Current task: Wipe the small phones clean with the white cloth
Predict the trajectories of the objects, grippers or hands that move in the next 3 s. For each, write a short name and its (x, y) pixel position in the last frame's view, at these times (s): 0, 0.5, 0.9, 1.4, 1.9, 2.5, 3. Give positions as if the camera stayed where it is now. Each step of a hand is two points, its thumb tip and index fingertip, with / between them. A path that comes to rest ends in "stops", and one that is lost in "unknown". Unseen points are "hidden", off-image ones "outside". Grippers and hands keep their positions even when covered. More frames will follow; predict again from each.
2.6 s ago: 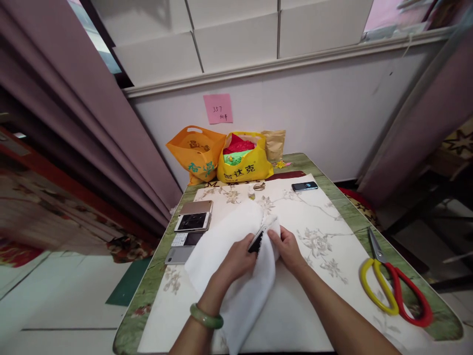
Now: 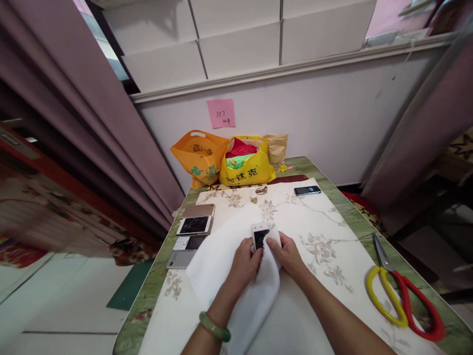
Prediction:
left hand: (261, 251)/(263, 249) (247, 234)/(243, 233) (259, 248)/(253, 240) (261, 240)/(261, 240) (271, 259)/(267, 258) (257, 238)/(253, 231) (256, 237)/(249, 237)

